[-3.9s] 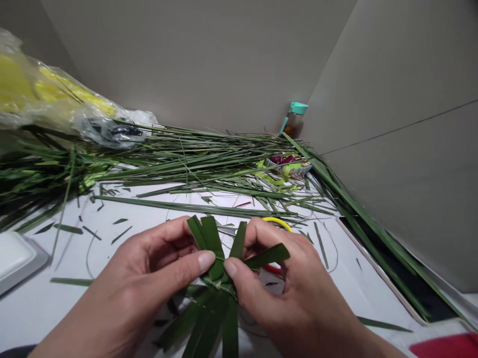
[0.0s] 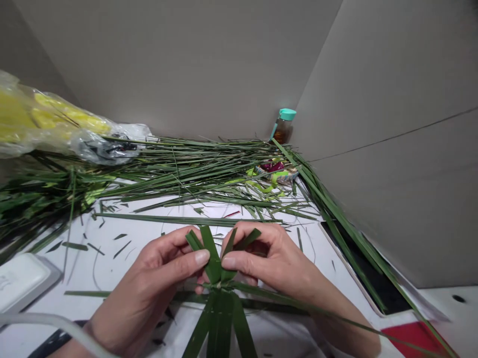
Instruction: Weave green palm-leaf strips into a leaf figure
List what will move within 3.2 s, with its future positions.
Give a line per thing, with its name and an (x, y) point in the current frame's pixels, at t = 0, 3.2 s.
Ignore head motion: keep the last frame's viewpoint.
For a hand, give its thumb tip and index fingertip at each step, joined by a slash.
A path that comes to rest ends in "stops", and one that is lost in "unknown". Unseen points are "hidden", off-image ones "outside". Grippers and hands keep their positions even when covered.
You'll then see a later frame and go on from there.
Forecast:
woven green palm-leaf figure: (220, 284) (169, 239)
clear bottle of tea: (283, 128) (255, 148)
turquoise bottle lid with strap: (288, 113) (271, 30)
left hand: (218, 251)/(214, 257) (144, 191)/(152, 182)
right hand: (219, 264)/(230, 266) (228, 107)/(230, 110)

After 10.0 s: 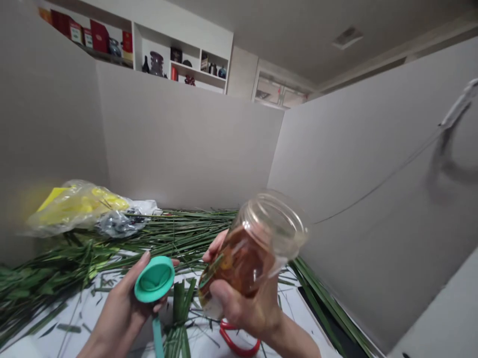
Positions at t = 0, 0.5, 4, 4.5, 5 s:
clear bottle of tea: (250, 257) (239, 252) hidden hidden (236, 277)
turquoise bottle lid with strap: (155, 279) (155, 280) hidden hidden (159, 266)
right hand: (206, 287)/(224, 250) (223, 263)/(231, 234) unknown

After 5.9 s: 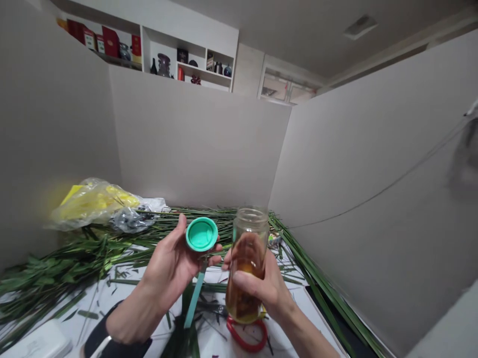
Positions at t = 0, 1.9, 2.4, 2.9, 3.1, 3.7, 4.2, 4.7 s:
clear bottle of tea: (247, 266) (296, 253) (295, 252) (298, 254) stops
turquoise bottle lid with strap: (202, 235) (268, 254) (266, 245) (263, 235) (256, 220) (297, 305) (304, 310) (308, 312)
left hand: (190, 216)/(207, 224) (270, 244)/(267, 242) unknown
right hand: (231, 279)/(234, 254) (289, 243)/(290, 239) (288, 244)/(290, 239) unknown

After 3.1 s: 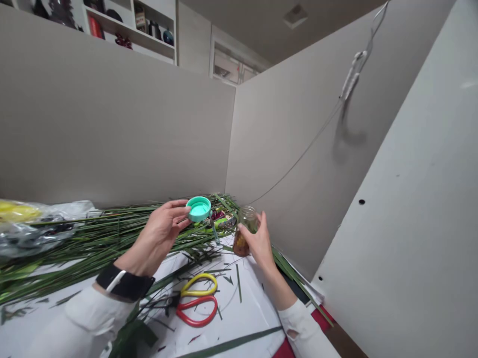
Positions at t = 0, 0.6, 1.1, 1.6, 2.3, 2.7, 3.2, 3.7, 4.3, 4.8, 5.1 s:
woven green palm-leaf figure: (136, 326) (136, 326) (136, 326) (123, 331) (124, 299) (112, 279) (92, 274) (63, 310) outside (122, 355) (121, 355)
turquoise bottle lid with strap: (199, 208) (235, 276) (250, 275) stops
left hand: (189, 195)/(189, 194) (223, 264)/(223, 261) (87, 288)/(92, 287) (118, 318)/(116, 310) (83, 293)/(93, 284) (59, 290)/(94, 270) (102, 268)/(110, 267) (69, 294)/(69, 306) (125, 353)/outside (118, 338)/(129, 316) (118, 325)/(127, 313)
right hand: (246, 218)/(253, 208) (224, 293)/(241, 237) (248, 280)/(247, 258) (171, 291)/(168, 282) (158, 273)/(152, 276) (160, 257)/(148, 264) (155, 252)/(133, 252) (127, 342)/outside (129, 352)/(140, 344) (141, 322)/(159, 343) (145, 316)/(164, 337)

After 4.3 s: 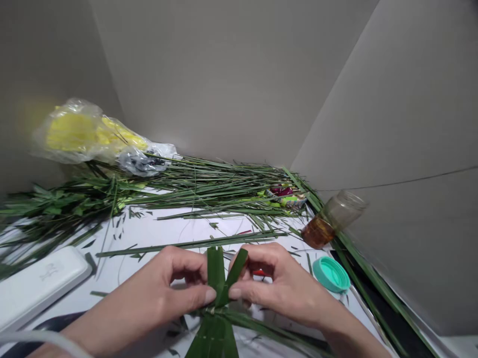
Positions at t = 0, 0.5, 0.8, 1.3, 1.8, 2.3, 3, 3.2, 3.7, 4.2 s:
woven green palm-leaf figure: (217, 310) (231, 301) (234, 301) (231, 307) (231, 309) (228, 304) (227, 305) (229, 307) (231, 310) (231, 298)
left hand: (219, 293)/(216, 308) (218, 280)/(228, 263) (220, 269)/(226, 259) (218, 276)/(221, 256) (227, 281)/(224, 292) (219, 281)/(225, 271) (219, 292)/(235, 272) (221, 301)/(235, 273) (226, 293)/(221, 298) (224, 281)/(220, 287)
right hand: (226, 298)/(235, 295) (236, 273)/(258, 308) (239, 270)/(264, 306) (238, 283)/(256, 310) (227, 295)/(233, 300) (229, 288)/(232, 301) (238, 289)/(248, 312) (235, 288)/(249, 317) (223, 298)/(236, 302) (233, 278)/(232, 288)

